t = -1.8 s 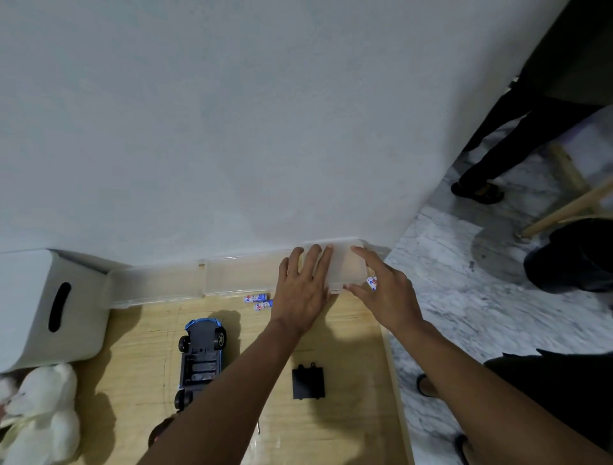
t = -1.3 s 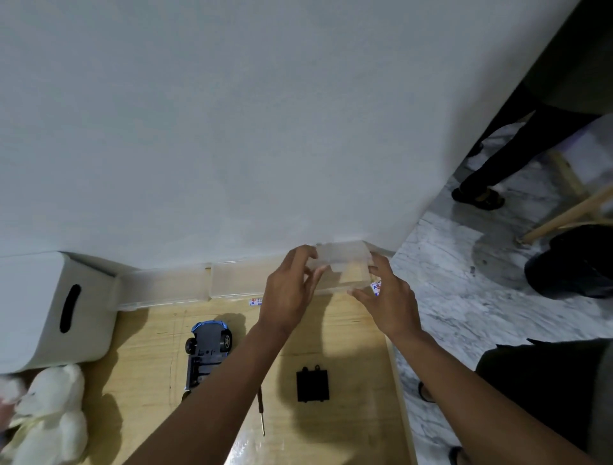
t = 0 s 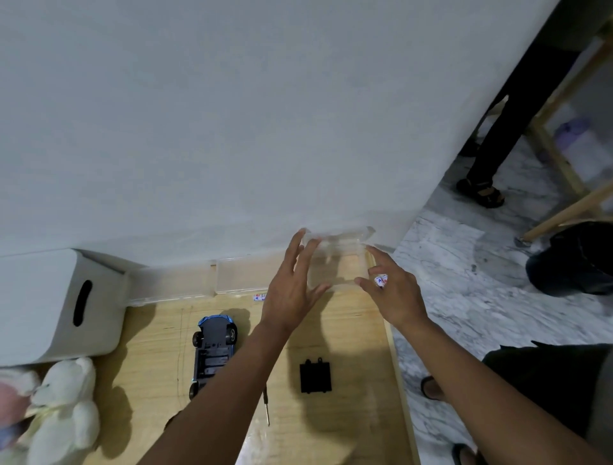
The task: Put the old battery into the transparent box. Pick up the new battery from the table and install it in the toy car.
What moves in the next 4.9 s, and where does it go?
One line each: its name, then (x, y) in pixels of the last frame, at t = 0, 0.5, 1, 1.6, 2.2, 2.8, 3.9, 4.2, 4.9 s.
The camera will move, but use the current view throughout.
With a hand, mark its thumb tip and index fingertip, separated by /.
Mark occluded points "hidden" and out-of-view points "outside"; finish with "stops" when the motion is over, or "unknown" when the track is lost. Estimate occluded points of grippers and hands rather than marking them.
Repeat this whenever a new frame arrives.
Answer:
bunch of old blue-white batteries: (381, 280) (334, 264) (335, 267) stops
blue-white AA battery: (274, 303) (274, 303) (274, 303) (274, 303) (274, 303) (274, 303) (276, 302) (282, 315) (277, 311)
small transparent box lid: (339, 236) (340, 235) (340, 235) (341, 257) (338, 265) stops
left hand: (332, 285)/(317, 239) (332, 286)/(317, 239) (332, 286)/(318, 239) (332, 287)/(325, 253) (322, 289)/(323, 280) (202, 363)/(193, 321) (207, 387)/(204, 323) (200, 379)/(192, 316) (205, 381)/(196, 318)
right hand: (356, 278)/(367, 249) (328, 271)/(333, 270) (329, 271)/(326, 263) (360, 268)/(357, 256) (348, 294)/(351, 283) (297, 321)/(276, 302) (279, 315)/(278, 299) (291, 339)/(285, 322) (254, 307)/(272, 309)

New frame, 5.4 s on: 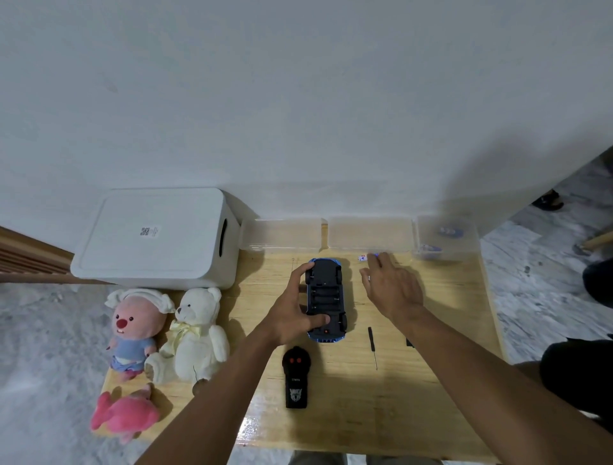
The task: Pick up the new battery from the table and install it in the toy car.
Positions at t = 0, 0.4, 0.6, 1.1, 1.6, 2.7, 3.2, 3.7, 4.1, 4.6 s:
blue toy car: (326, 300) (327, 301) (329, 300) (338, 298) (336, 303) (324, 304) (324, 304) (329, 295) stops
blue-white AA battery: (367, 257) (367, 273) (366, 260) (341, 280) (336, 287) (330, 291) (322, 292) (325, 285) (328, 286) (322, 289)
blue-white AA battery: (377, 271) (375, 269) (375, 269) (358, 287) (357, 294) (360, 298) (353, 291) (365, 274) (356, 271) (326, 283)
right hand: (370, 276)/(380, 270) (372, 275)/(379, 273) (364, 259)/(373, 266) (341, 280)/(343, 279) (338, 283)/(341, 282) (337, 294)/(342, 282) (332, 292)/(340, 293) (332, 284)/(353, 282) (339, 275)/(353, 275) (326, 291)/(327, 276)

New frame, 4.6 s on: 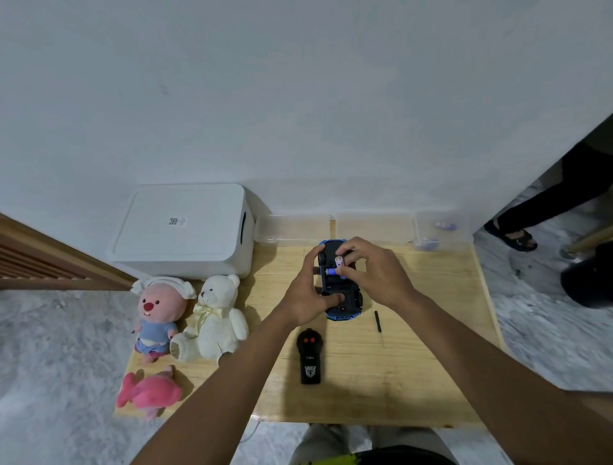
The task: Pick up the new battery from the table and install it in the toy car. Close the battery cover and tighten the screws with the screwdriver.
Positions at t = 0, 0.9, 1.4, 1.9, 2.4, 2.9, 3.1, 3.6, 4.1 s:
blue toy car: (339, 280) (348, 284) (341, 288) (339, 287) (335, 280) (341, 285) (354, 290) (367, 294) (370, 288)
black battery cover: (424, 317) (424, 317) (424, 317) (424, 317) (424, 317) (424, 317) (424, 317) (432, 311) (386, 284)
blue-white AA battery: (334, 271) (345, 275) (339, 278) (337, 278) (333, 270) (340, 276) (354, 281) (366, 284) hidden
blue-white AA battery: (339, 262) (343, 283) (341, 286) (335, 286) (334, 278) (341, 284) (355, 289) (366, 291) hidden
blue-white AA battery: hidden hidden (368, 270) (348, 284) (336, 286) (342, 292) (355, 296) (366, 299) (366, 295)
left hand: (339, 299)/(324, 246) (349, 304)/(333, 249) (344, 311)/(326, 255) (343, 316)/(324, 255) (337, 306)/(319, 248) (341, 313)/(326, 252) (354, 316)/(341, 255) (366, 319)/(353, 260) (369, 316)/(358, 254)
right hand: (339, 270)/(340, 256) (337, 283)/(345, 280) (366, 278)/(358, 255) (347, 281)/(354, 271) (346, 280)/(350, 280) (365, 277)/(365, 274) (423, 322)/(416, 294) (423, 327)/(429, 303) (376, 300)/(376, 266)

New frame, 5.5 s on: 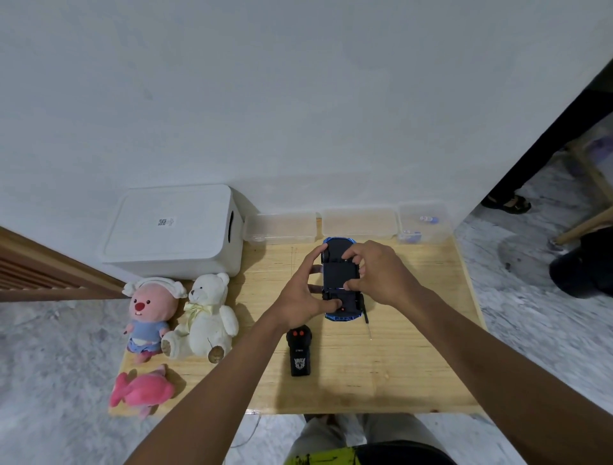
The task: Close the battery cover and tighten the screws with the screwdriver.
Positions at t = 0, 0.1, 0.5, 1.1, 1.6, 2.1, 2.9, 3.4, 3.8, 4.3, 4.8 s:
blue toy car: (341, 279) (342, 278) (340, 280) (335, 277) (336, 277) (334, 276) (324, 270) stops
black battery cover: (340, 276) (339, 275) (336, 278) (330, 275) (330, 275) (330, 272) (324, 264) (328, 264) (328, 271) (325, 273) (321, 270)
small black screwdriver: (367, 319) (367, 319) (367, 319) (367, 319) (367, 319) (367, 319) (373, 300) (343, 232) (343, 236) (342, 237) (337, 236)
left hand: (339, 306)/(329, 248) (340, 303)/(331, 246) (339, 306)/(328, 248) (337, 303)/(322, 246) (336, 303)/(325, 245) (336, 302)/(321, 247) (326, 294)/(311, 242) stops
right hand: (342, 285)/(344, 257) (338, 275)/(345, 255) (337, 281)/(344, 258) (338, 281)/(341, 267) (338, 277)/(329, 256) (340, 281)/(336, 268) (369, 297)/(374, 296) (346, 231)/(346, 223) (347, 235)/(346, 227) (347, 237)/(347, 229) (340, 236)/(341, 228)

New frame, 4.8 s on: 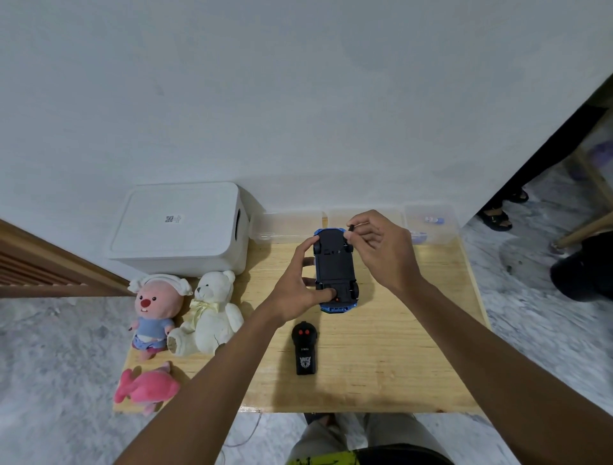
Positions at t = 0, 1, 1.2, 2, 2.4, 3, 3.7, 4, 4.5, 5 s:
small black screwdriver: (348, 234) (344, 232) (345, 232) (344, 230) (342, 226) (344, 221) (345, 224) (344, 226) (345, 223) (348, 216)
right hand: (349, 235)/(350, 227) (343, 226)/(340, 220) (345, 227)/(340, 220) (341, 225)/(335, 218) (338, 220)/(342, 216) (343, 218)/(338, 211) (339, 218)/(348, 214) (345, 222)/(340, 214) (348, 219)/(341, 213) (344, 194)/(359, 194)

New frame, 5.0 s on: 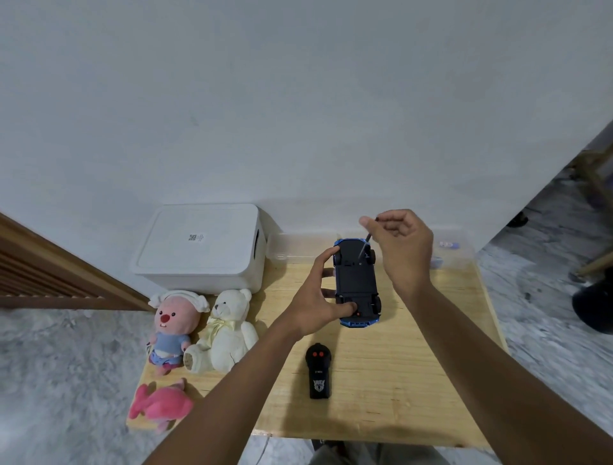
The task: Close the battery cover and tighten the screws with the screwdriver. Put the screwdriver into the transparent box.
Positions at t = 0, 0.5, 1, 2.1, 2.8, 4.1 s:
blue toy car: (356, 283) (353, 280) (350, 272) (368, 296) (369, 313) (362, 311)
left hand: (357, 308)/(341, 250) (355, 305)/(339, 247) (335, 269)/(336, 249) (365, 293)/(358, 266) (367, 313)/(357, 288) (295, 263)/(290, 239)
right hand: (363, 218)/(377, 219) (356, 276)/(359, 253) (348, 270)/(353, 244) (370, 307)/(380, 276) (372, 326)/(381, 302) (326, 251)/(324, 240)

